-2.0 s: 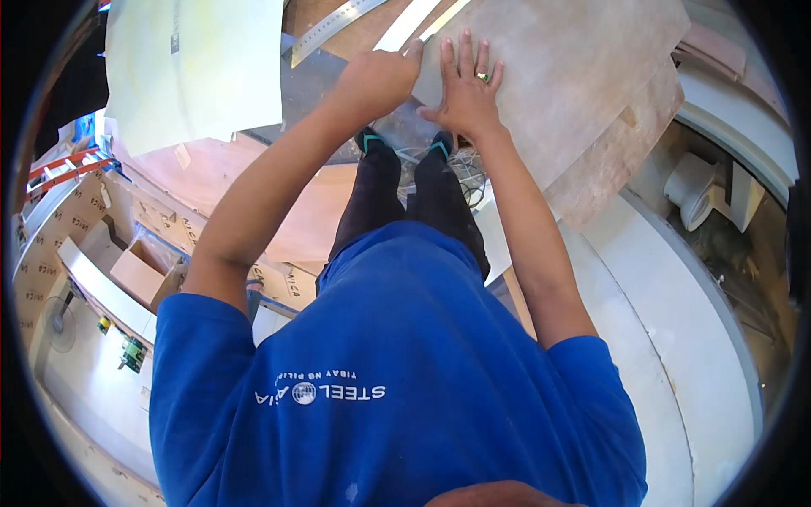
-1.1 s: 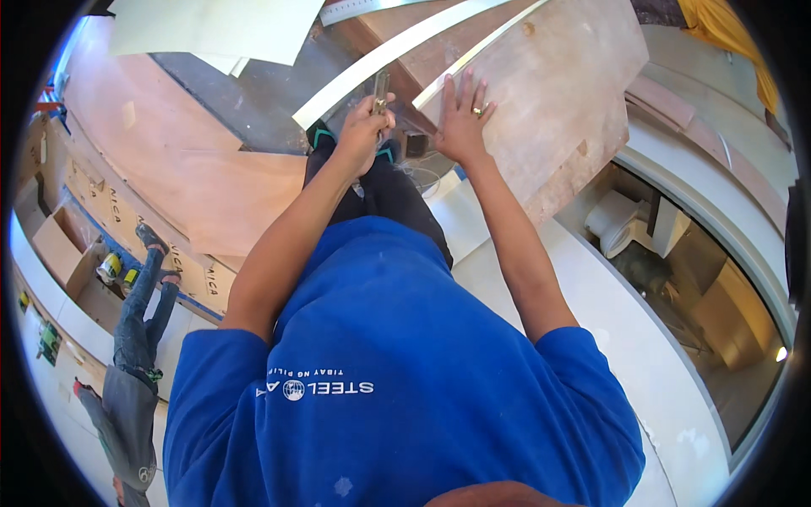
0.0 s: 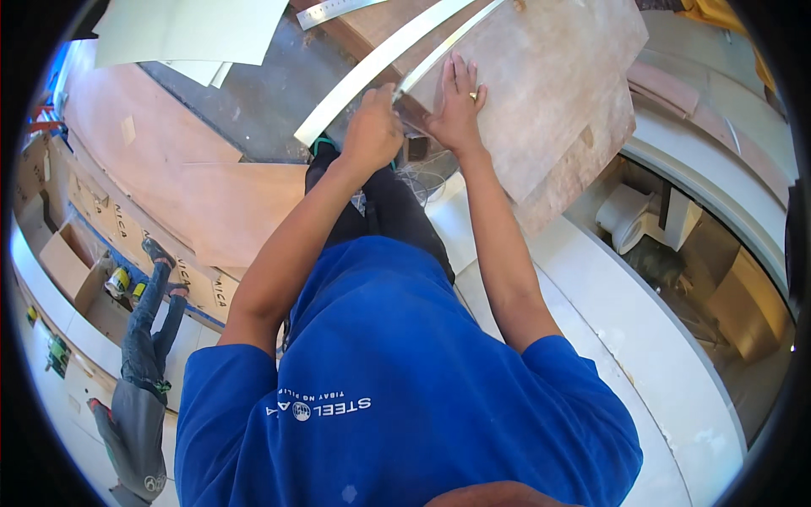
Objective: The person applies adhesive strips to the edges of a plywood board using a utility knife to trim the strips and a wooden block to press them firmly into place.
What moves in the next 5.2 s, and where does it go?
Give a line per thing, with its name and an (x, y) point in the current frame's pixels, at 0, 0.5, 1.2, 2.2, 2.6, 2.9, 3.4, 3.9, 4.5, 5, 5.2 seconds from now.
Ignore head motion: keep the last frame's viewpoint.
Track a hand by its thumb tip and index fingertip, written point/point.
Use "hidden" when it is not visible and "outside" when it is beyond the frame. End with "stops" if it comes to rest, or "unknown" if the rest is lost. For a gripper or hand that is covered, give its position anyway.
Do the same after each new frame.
metal utility knife: (394, 96) (436, 49) (419, 66) (416, 66) (421, 64) (428, 57) (314, 150) (401, 82) (396, 92) (361, 121) (371, 99)
plywood board: (526, 82) (537, 71) (531, 78) (531, 71) (533, 73) (536, 72) (533, 77) (529, 64) stops
left hand: (395, 108)/(396, 96) (425, 74)/(434, 45) (405, 102)/(416, 68) (410, 94)/(421, 62) (408, 94)/(424, 58) (413, 85)/(432, 49) (319, 175)/(321, 149) (398, 102)/(399, 77) (375, 126)/(375, 111) (363, 141)/(364, 125) (383, 114)/(381, 108)
right hand: (427, 117)/(450, 62) (422, 111)/(456, 56) (418, 109)/(453, 58) (423, 110)/(455, 57) (421, 111)/(454, 58) (421, 111)/(453, 59) (420, 108)/(453, 56) (423, 110)/(457, 56) (421, 106)/(454, 54) (416, 109)/(438, 49) (421, 106)/(435, 52)

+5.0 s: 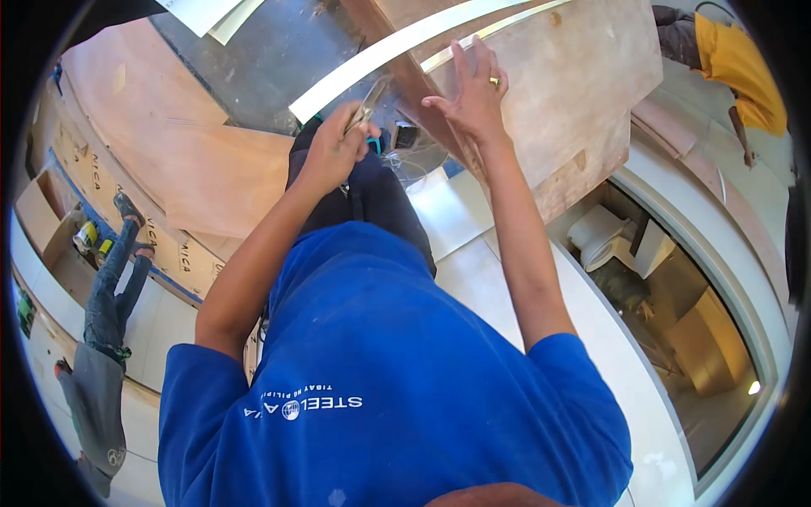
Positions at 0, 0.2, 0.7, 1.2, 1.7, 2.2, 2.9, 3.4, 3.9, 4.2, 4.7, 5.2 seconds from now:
metal utility knife: (367, 105) (381, 84) (392, 59) (385, 43) (414, 76) (431, 71) (386, 90) (420, 51) (430, 62) (433, 66) (363, 124) (420, 43)
narrow edge banding offcut: (501, 24) (501, 24) (490, 41) (478, 35) (485, 30) (485, 30) (485, 30) (499, 22) (492, 30) (492, 30) (492, 30) (498, 23)
left hand: (367, 127)/(370, 110) (391, 102)/(389, 94) (423, 80)/(410, 78) (414, 69)/(400, 64) (411, 91)/(407, 76) (425, 94)/(426, 69) (385, 104)/(378, 97) (419, 68)/(411, 59) (418, 81)/(424, 66) (422, 90)/(426, 73) (356, 140)/(349, 125) (419, 67)/(409, 56)
right hand: (424, 102)/(460, 46) (429, 99)/(456, 49) (433, 115)/(446, 72) (434, 103)/(442, 67) (432, 104)/(446, 81) stops

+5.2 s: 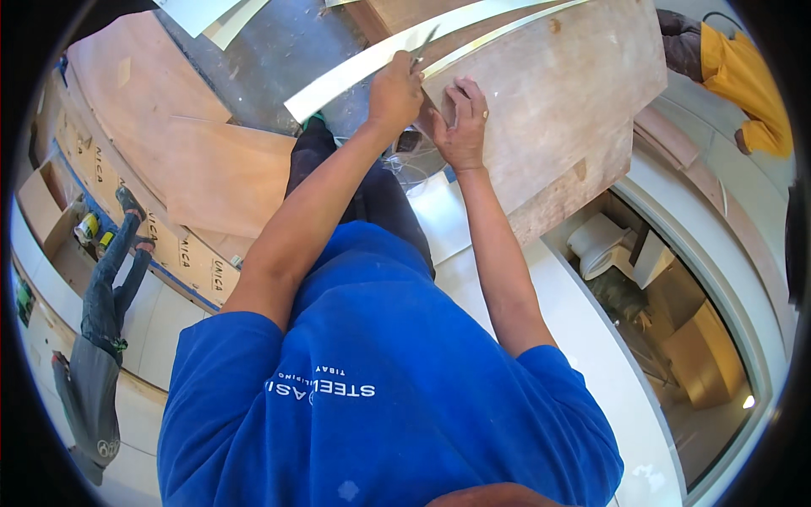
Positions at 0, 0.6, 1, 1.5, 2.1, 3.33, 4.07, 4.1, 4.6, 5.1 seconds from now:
metal utility knife: (422, 49) (429, 66) (440, 57) (437, 63) (327, 141) (342, 128) outside outside outside outside
plywood board: (547, 95) (541, 99) (540, 97) (539, 102) (541, 86) (541, 86) (541, 86) (541, 86) (556, 82) (567, 84)
narrow edge banding offcut: (501, 32) (492, 33) (492, 33) (492, 33) (492, 33) (601, 10) (622, 7) stops
left hand: (421, 74)/(410, 63) (412, 85)/(429, 57) (417, 82)/(440, 52) (423, 86)/(436, 60) (314, 162)/(312, 139) (330, 149)/(330, 136) (557, 4)/(558, 4) (555, 3)/(557, 3) (578, 4)/outside outside
right hand: (436, 111)/(449, 89) (431, 105)/(446, 84) (431, 104)/(445, 84) (431, 105)/(444, 85) (416, 93)/(442, 68) (661, 6)/(659, 3) (576, 51)/(590, 47) (586, 57)/(599, 55) (571, 43)/(586, 37) (590, 63)/(607, 66)

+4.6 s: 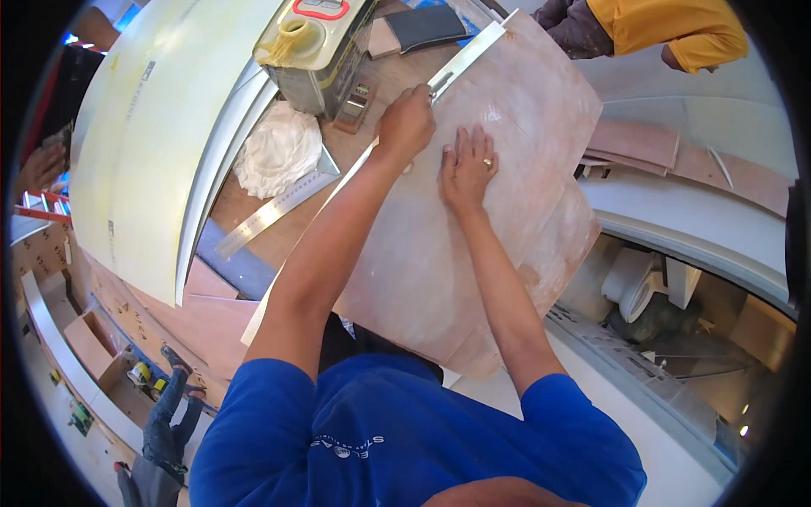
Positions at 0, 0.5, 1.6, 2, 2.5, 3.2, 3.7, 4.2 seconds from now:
metal utility knife: (437, 89) (442, 69) (471, 66) (470, 71) (390, 161) (305, 230) (293, 262) (303, 266)
plywood board: (463, 196) (474, 193) (468, 208) (469, 203) (468, 216) (449, 221) stops
narrow edge banding offcut: (455, 75) (455, 75) (455, 75) (455, 75) (455, 75) (369, 173) (367, 188) (371, 192)
left hand: (427, 104)/(427, 96) (436, 78)/(435, 69) (453, 83)/(454, 75) (461, 88)/(462, 84) (380, 181)/(392, 152) (302, 248)/(302, 225) (290, 285)/(288, 269) (300, 286)/(297, 273)
right hand: (449, 151)/(465, 130) (489, 152)/(511, 138) (462, 147)/(485, 125) (456, 142)/(477, 124) (456, 142)/(479, 121) (419, 159)/(415, 138) (415, 156)/(406, 153) (397, 174)/(398, 172)

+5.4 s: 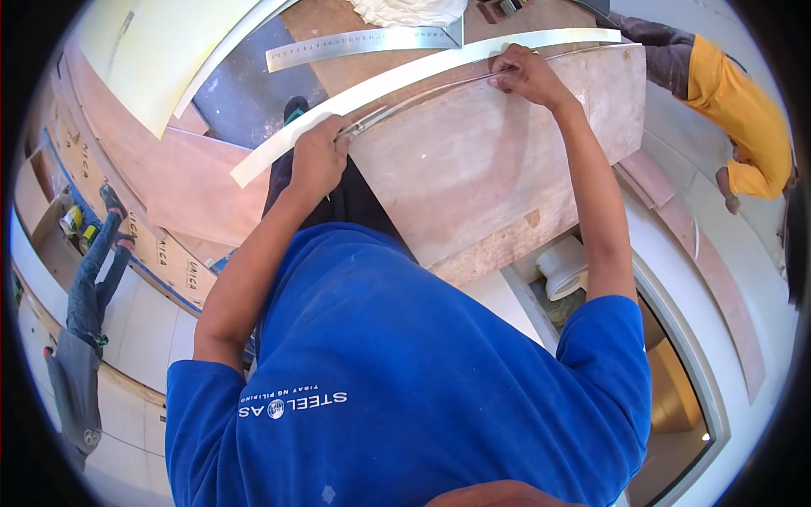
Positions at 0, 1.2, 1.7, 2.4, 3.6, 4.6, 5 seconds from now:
metal utility knife: (360, 124) (234, 22) (213, 110) (388, 129) (507, 83) (594, 50) (568, 60)
plywood board: (494, 152) (497, 147) (501, 134) (505, 132) (450, 162) (465, 155) (463, 153)
narrow edge banding offcut: (463, 82) outside (458, 10) (492, 18) stops
left hand: (350, 137)/(348, 127) (228, 30)/(226, 23) (206, 122)/(207, 119) (374, 142)/(376, 128) (487, 97)/(488, 83) (583, 54)/(583, 49) (554, 59)/(551, 53)
right hand: (494, 77)/(500, 71) (533, 80)/(552, 65) (534, 92)/(550, 79) (542, 154)/(561, 176) (554, 77)/(573, 73) stops

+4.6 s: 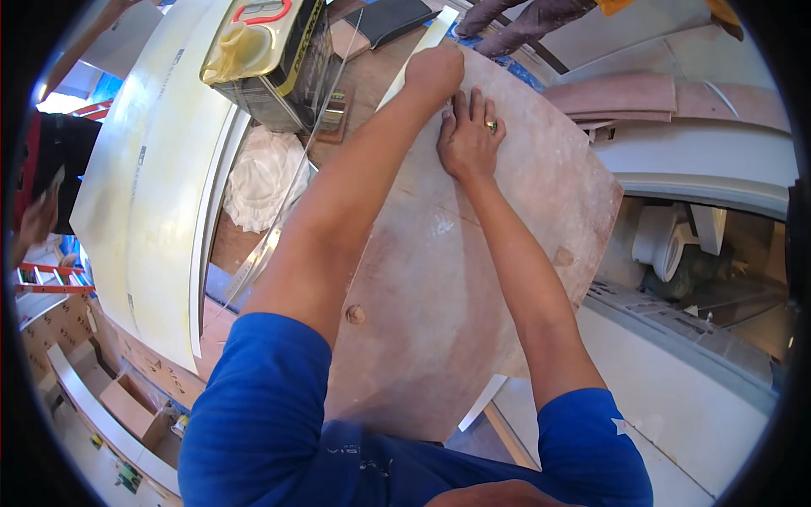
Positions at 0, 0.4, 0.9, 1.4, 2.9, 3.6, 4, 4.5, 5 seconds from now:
metal utility knife: (454, 51) (440, 88) (434, 76) (398, 80) (409, 66) (432, 49) (438, 53) (453, 47) (443, 48)
left hand: (449, 66)/(448, 60) (427, 103)/(423, 99) (413, 102)/(411, 84) (400, 101)/(392, 89) (407, 92)/(400, 79) (427, 68)/(423, 60) (435, 78)/(430, 72) (448, 65)/(443, 67) (434, 77)/(429, 66)
right hand: (448, 116)/(459, 91) (446, 115)/(458, 91) (448, 114)/(461, 90) (434, 86)/(462, 48) (465, 56)/(474, 44) (474, 73)/(475, 61) (463, 69)/(465, 59) stops

